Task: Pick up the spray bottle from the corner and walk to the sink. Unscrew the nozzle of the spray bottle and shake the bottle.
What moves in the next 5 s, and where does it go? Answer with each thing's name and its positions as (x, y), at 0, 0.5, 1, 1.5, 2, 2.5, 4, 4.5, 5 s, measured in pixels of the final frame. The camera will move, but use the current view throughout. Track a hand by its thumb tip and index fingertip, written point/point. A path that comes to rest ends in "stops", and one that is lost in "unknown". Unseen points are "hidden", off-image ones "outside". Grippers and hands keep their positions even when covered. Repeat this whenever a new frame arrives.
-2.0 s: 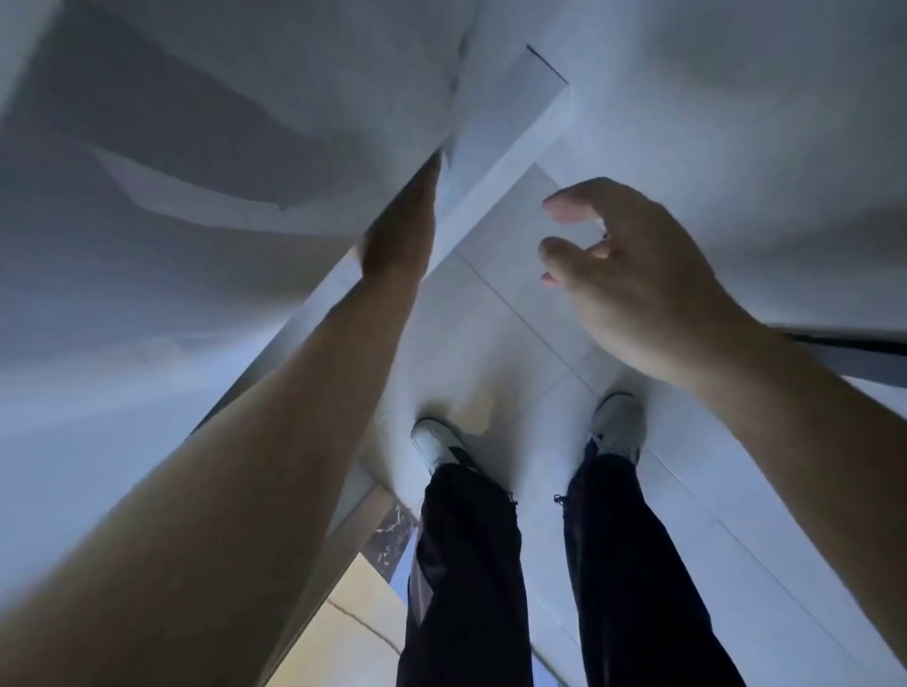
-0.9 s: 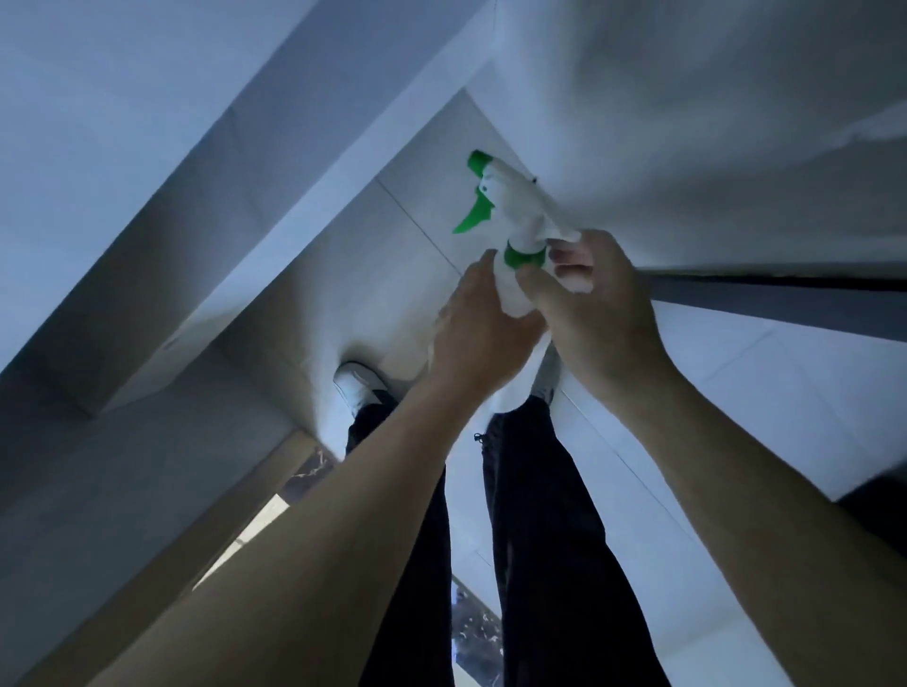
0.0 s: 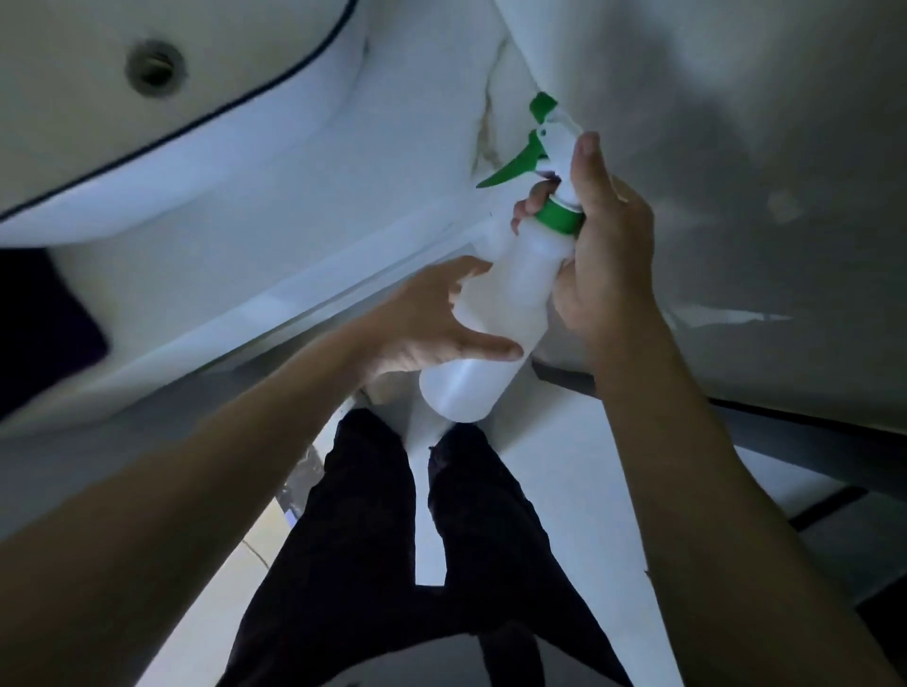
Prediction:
white spray bottle with green trigger: (510, 290) (436, 141) outside outside outside outside outside outside outside
left hand: (523, 357)/(501, 280) (406, 165)/(401, 128) unknown
right hand: (574, 146)/(540, 166) outside unknown

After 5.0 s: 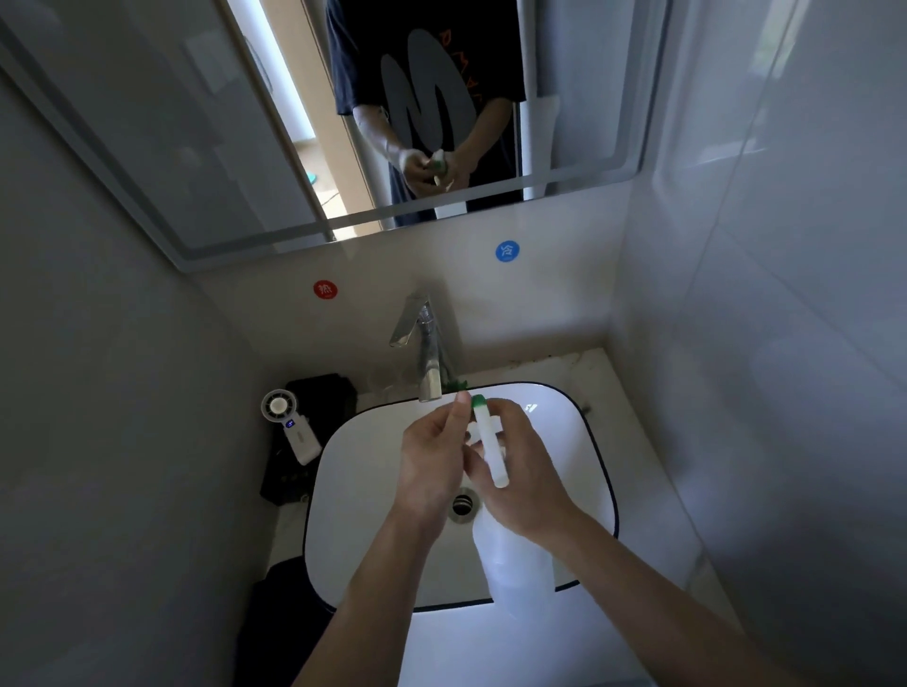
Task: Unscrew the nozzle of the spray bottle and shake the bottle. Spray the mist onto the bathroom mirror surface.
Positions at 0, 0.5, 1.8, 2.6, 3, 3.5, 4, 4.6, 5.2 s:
white spray bottle with green trigger: (507, 517) (507, 521) (495, 365) (640, 346) (656, 320) (722, 159) (580, 136) (364, 181) outside
left hand: (460, 392)/(493, 412) (525, 463)/(509, 431) (535, 427)/(514, 367) (676, 418)/(646, 340) (687, 398)/(650, 314) (749, 265)/(735, 189) (629, 229)/(604, 151) (420, 249)/(408, 166) (620, 94)/outside
right hand: (456, 449)/(469, 413) (468, 429)/(478, 454) (460, 215)/(462, 261) (682, 126)/(622, 214) (719, 110)/(655, 184) outside outside outside outside

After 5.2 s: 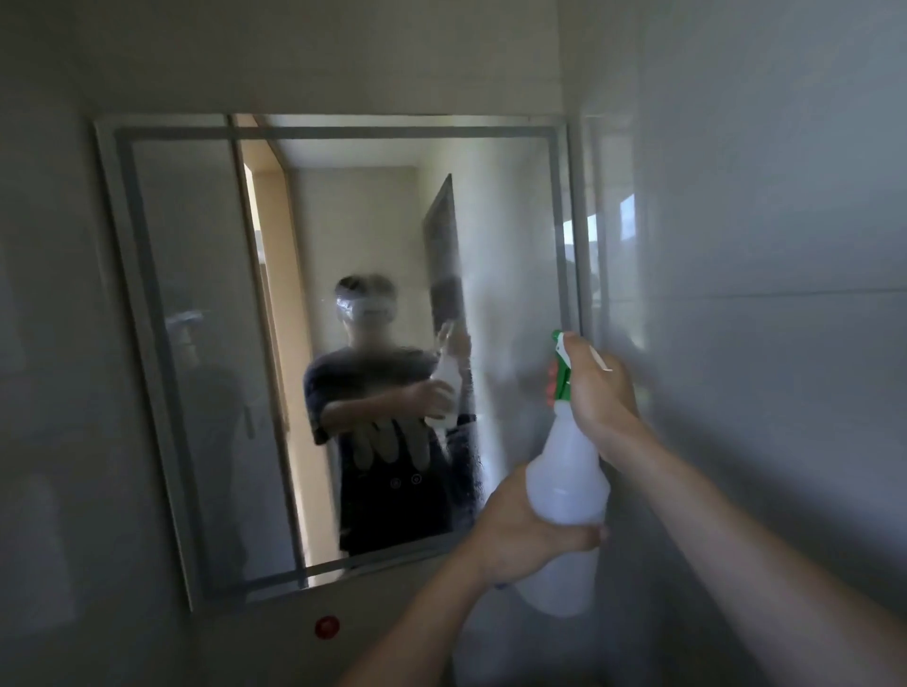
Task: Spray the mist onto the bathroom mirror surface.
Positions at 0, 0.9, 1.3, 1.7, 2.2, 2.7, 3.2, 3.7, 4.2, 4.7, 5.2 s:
white spray bottle with green trigger: (567, 482) (584, 344) (600, 282) (588, 274) (473, 287) (439, 310) (378, 346) (318, 311) (238, 306) (222, 339) (263, 434)
left hand: (607, 535)/(591, 480) (606, 420)/(571, 363) (622, 353)/(590, 302) (609, 340)/(575, 287) (501, 355)/(465, 288) (478, 378)/(447, 308) (417, 403)/(381, 318) (356, 376)/(323, 295) (284, 383)/(247, 304) (270, 411)/(234, 328) (306, 485)/(264, 407)
right hand: (563, 336)/(550, 376) (596, 181)/(580, 218) (601, 120)/(594, 149) (605, 119)/(596, 149) (469, 104)/(461, 157) (398, 155)/(391, 195) (331, 181)/(328, 235) (285, 121)/(277, 178) (184, 100)/(177, 159) (157, 137)/(153, 197) (212, 266)/(215, 314)

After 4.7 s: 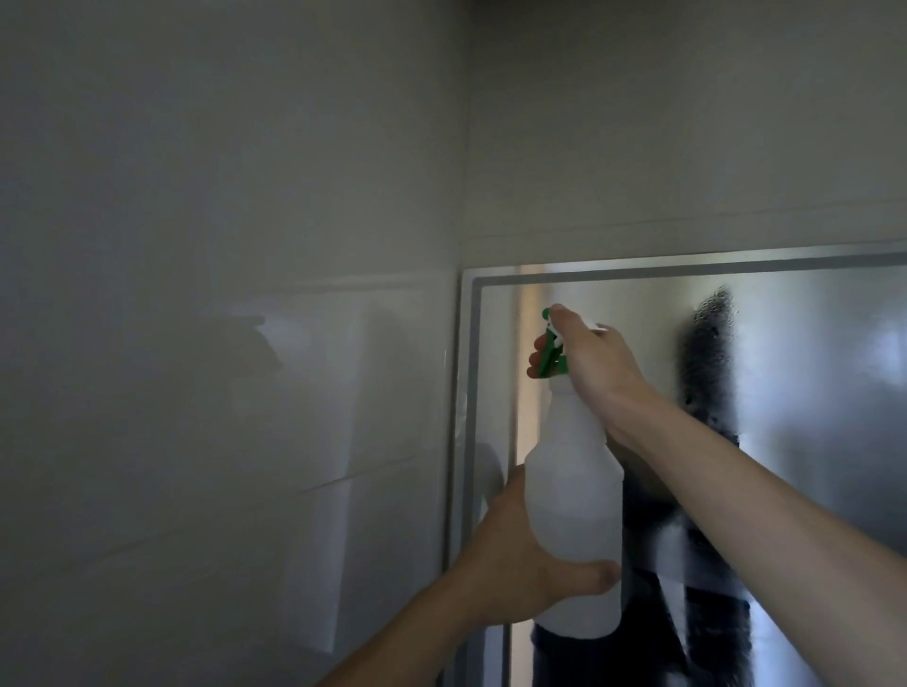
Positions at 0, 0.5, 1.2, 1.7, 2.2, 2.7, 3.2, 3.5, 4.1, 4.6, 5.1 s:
white spray bottle with green trigger: (574, 482) (585, 584) outside outside outside outside outside outside outside outside outside
left hand: (620, 573)/(577, 467) (631, 665)/(589, 552) outside/(585, 657) outside outside outside outside outside outside outside outside
right hand: (552, 308)/(533, 349) (554, 402)/(546, 443) (551, 506)/(537, 546) (545, 567)/(530, 598) (537, 677)/outside outside outside outside outside outside outside

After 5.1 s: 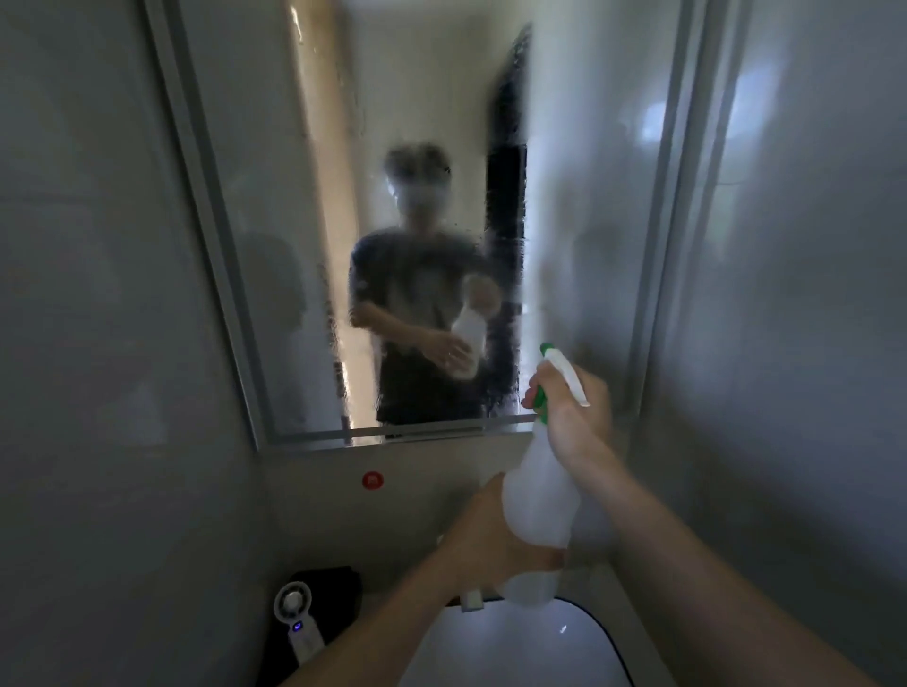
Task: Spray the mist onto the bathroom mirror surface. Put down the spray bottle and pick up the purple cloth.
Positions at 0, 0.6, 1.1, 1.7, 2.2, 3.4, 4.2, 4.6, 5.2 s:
white spray bottle with green trigger: (541, 489) (671, 577) (718, 663) outside outside outside stops
left hand: (563, 551)/(544, 492) (711, 655)/(675, 567) outside/(724, 626) outside/(749, 668) outside outside outside outside outside
right hand: (543, 365)/(533, 394) (678, 430)/(671, 469) (698, 513)/(698, 533) (755, 616)/(774, 593) outside outside/(466, 678) outside outside outside

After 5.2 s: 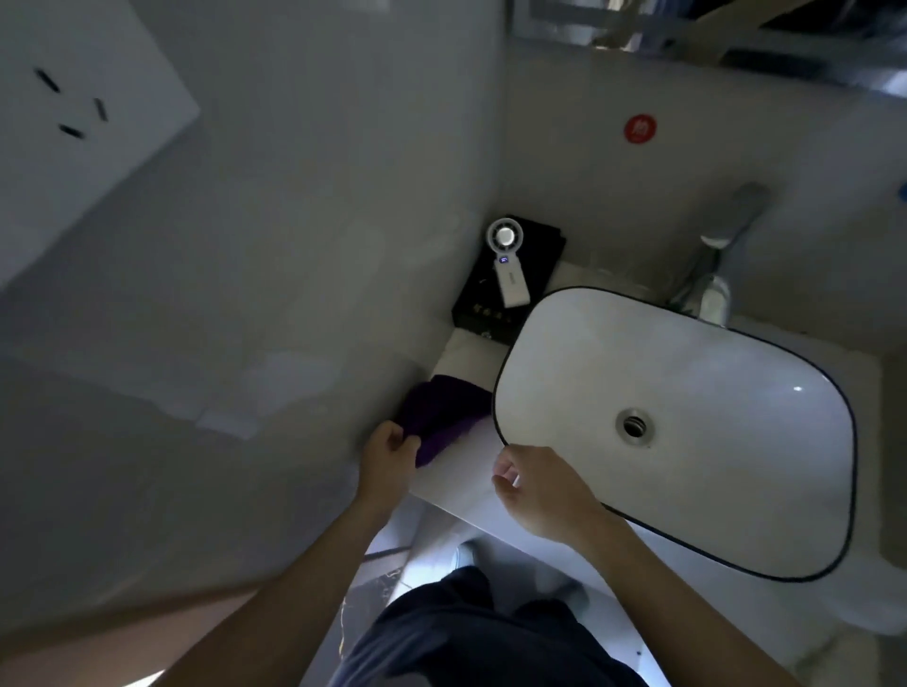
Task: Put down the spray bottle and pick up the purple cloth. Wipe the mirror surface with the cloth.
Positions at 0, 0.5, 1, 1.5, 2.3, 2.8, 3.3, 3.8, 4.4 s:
purple cloth: (442, 414) (457, 388) (688, 343) (754, 397) outside outside outside outside hidden
left hand: (412, 445)/(402, 447) (430, 364)/(418, 372) (630, 272)/(625, 266) (655, 299)/(658, 304) outside outside outside outside unknown
right hand: (498, 470)/(497, 470) (508, 431)/(499, 438) (663, 392)/(677, 364) (890, 367)/(848, 353) outside outside outside unknown

